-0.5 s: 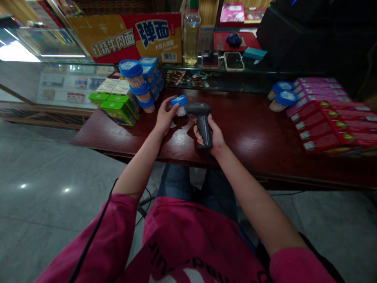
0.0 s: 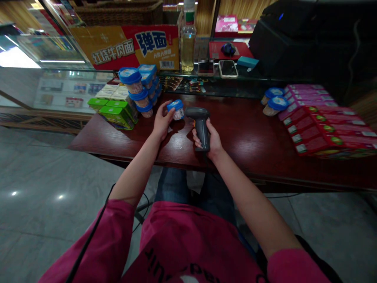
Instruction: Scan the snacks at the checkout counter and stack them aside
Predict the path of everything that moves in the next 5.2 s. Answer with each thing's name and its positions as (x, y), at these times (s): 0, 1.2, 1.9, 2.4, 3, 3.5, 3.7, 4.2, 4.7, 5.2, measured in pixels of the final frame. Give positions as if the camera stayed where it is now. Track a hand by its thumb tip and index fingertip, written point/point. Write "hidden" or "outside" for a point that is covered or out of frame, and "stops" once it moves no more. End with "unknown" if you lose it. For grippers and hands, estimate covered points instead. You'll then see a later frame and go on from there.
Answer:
dark grey barcode scanner: (200, 125) (296, 137) (241, 123) (187, 120) (194, 116) (201, 117) (200, 117) (199, 117) (235, 122) (286, 134)
round blue-lidded snack cup: (176, 109) (282, 114) (281, 117) stops
round blue-lidded snack cup: (131, 79) (131, 79) (131, 79) (131, 79) (137, 74) (172, 103) (174, 104) (175, 105) (195, 102) (282, 80)
left hand: (174, 108)/(170, 102) (277, 120)/(290, 116) (199, 112)/(204, 103) (140, 90)/(116, 68) (139, 78)/(130, 66) (170, 102)/(166, 95) (173, 105)/(169, 95) (173, 103)/(170, 96) (195, 106)/(190, 98) (273, 89)/(279, 77)
right hand: (206, 116)/(194, 125) (311, 132)/(288, 136) (248, 116)/(236, 123) (189, 111)/(182, 119) (197, 111)/(187, 115) (205, 109)/(193, 117) (205, 109)/(192, 117) (204, 109)/(192, 117) (242, 112)/(229, 122) (300, 129)/(281, 136)

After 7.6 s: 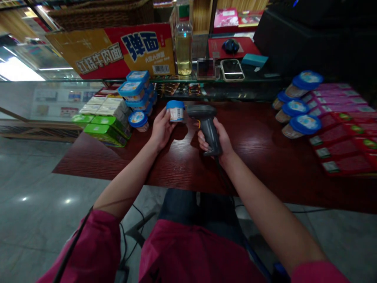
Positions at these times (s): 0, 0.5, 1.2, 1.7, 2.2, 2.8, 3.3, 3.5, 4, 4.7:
dark grey barcode scanner: (207, 125) (206, 126) (274, 127) (306, 139) (300, 141) (193, 127) (198, 128) (199, 127) (201, 125) (259, 132)
round blue-lidded snack cup: (176, 111) (175, 113) (251, 84) (324, 62) stops
round blue-lidded snack cup: (139, 121) (139, 121) (139, 121) (139, 121) (139, 121) (141, 120) (162, 113) (170, 110) (174, 112) (217, 103)
left hand: (171, 109)/(172, 107) (172, 110)/(173, 105) (252, 86)/(244, 75) (314, 72)/(325, 52) (281, 85)/(282, 64) (149, 124)/(144, 113) (152, 109)/(154, 106) (160, 102)/(164, 100) (172, 109)/(170, 103) (217, 102)/(210, 96)
right hand: (212, 113)/(198, 126) (211, 114)/(196, 127) (276, 126)/(264, 129) (314, 136)/(291, 137) (305, 139)/(287, 139) (191, 121)/(189, 129) (202, 114)/(189, 128) (204, 114)/(189, 127) (206, 113)/(191, 124) (268, 124)/(252, 130)

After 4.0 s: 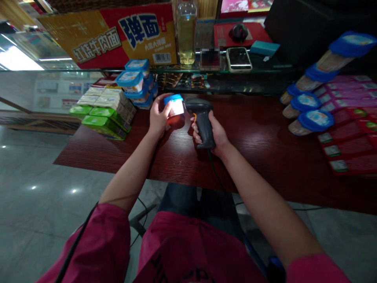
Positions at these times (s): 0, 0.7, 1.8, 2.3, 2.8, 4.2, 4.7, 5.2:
dark grey barcode scanner: (202, 119) (264, 128) (313, 148) (207, 115) (202, 114) (254, 131) outside outside
round blue-lidded snack cup: (175, 105) (221, 96) (325, 91) stops
rectangular blue-lidded snack tub: (130, 81) (130, 81) (130, 81) (131, 81) (126, 74) (208, 122) (302, 148) (322, 142)
left hand: (172, 101)/(170, 95) (220, 94)/(213, 87) (293, 91)/(299, 78) (146, 97)/(126, 80) (138, 80)/(130, 73) (207, 132)/(209, 123) (292, 159)/(301, 151) (313, 155)/(325, 146)
right hand: (209, 106)/(192, 118) (274, 119)/(256, 125) (330, 142)/(300, 145) (211, 103)/(200, 114) (205, 104)/(194, 113) (264, 122)/(241, 127) outside/(351, 180) outside/(361, 176)

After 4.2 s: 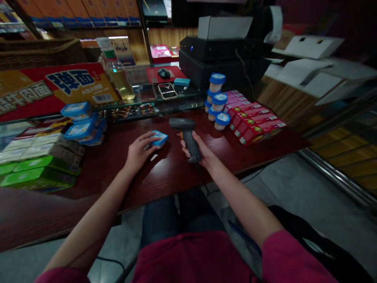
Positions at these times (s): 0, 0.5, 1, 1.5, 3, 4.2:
dark grey barcode scanner: (187, 136) (254, 150) (256, 147) (188, 134) (156, 137) (256, 144)
rectangular blue-lidded snack tub: (158, 140) (222, 138) (230, 131) stops
rectangular blue-lidded snack tub: (81, 131) (81, 131) (81, 131) (81, 131) (123, 133) (229, 112)
left hand: (159, 147)/(159, 140) (220, 147)/(223, 140) (229, 139)/(232, 132) (130, 135)/(125, 119) (114, 134)/(117, 130) (225, 118)/(229, 110)
right hand: (189, 129)/(180, 136) (261, 145)/(243, 147) (263, 139)/(245, 143) (189, 125)/(182, 133) (155, 127)/(149, 138) (263, 139)/(247, 141)

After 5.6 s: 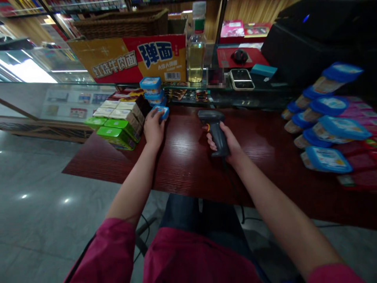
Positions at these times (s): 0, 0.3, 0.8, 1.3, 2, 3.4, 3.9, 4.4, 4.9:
dark grey barcode scanner: (216, 129) (215, 130) (214, 130) (240, 136) outside (213, 118) (197, 115) (208, 111) (210, 117)
rectangular blue-lidded snack tub: (161, 113) (184, 118) (183, 119) (195, 129) (314, 150) (341, 155) stops
rectangular blue-lidded snack tub: (151, 85) (151, 85) (151, 85) (151, 85) (151, 85) (150, 84) (151, 87) (167, 85) (183, 103)
left hand: (163, 120)/(164, 112) (177, 118)/(179, 113) (177, 116)/(178, 113) (195, 139)/(198, 129) (309, 165)/(324, 152) (168, 104)/(153, 89) (160, 90)/(145, 80) (161, 88)/(162, 84) (175, 103)/(180, 101)
right hand: (217, 120)/(207, 128) (217, 119)/(205, 130) (217, 119)/(205, 131) (244, 126)/(231, 136) outside (218, 107)/(207, 116) (198, 113)/(192, 114) (211, 109)/(203, 112) (210, 115)/(203, 119)

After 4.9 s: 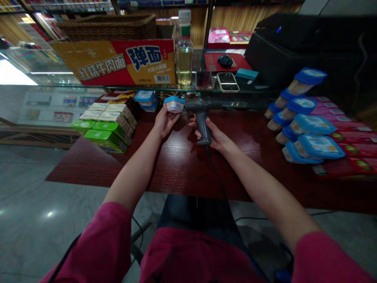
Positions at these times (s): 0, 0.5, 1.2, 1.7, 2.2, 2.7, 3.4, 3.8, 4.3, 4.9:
dark grey barcode scanner: (200, 118) (205, 120) (319, 156) outside outside outside (200, 121) (200, 123) (208, 122) (211, 122)
rectangular blue-lidded snack tub: (174, 105) (176, 105) (268, 125) (375, 144) (367, 142) (366, 141) (330, 133) stops
rectangular blue-lidded snack tub: (145, 97) (145, 97) (145, 97) (145, 97) (145, 97) (145, 97) (145, 97) (151, 94) (180, 112) (177, 112)
left hand: (166, 105)/(171, 103) (174, 104)/(170, 101) (252, 125)/(244, 119) (336, 147)/(342, 140) (331, 149)/(342, 144) (305, 147)/(331, 132) (156, 106)/(148, 94) (151, 99)/(146, 95) (173, 113)/(170, 108) (176, 113)/(171, 111)
right hand: (200, 115)/(194, 120) (207, 113)/(200, 117) (337, 167)/(297, 150) outside outside outside/(365, 154) (202, 118)/(195, 123) (204, 119)/(195, 125) (210, 119)/(202, 125) (214, 119)/(205, 125)

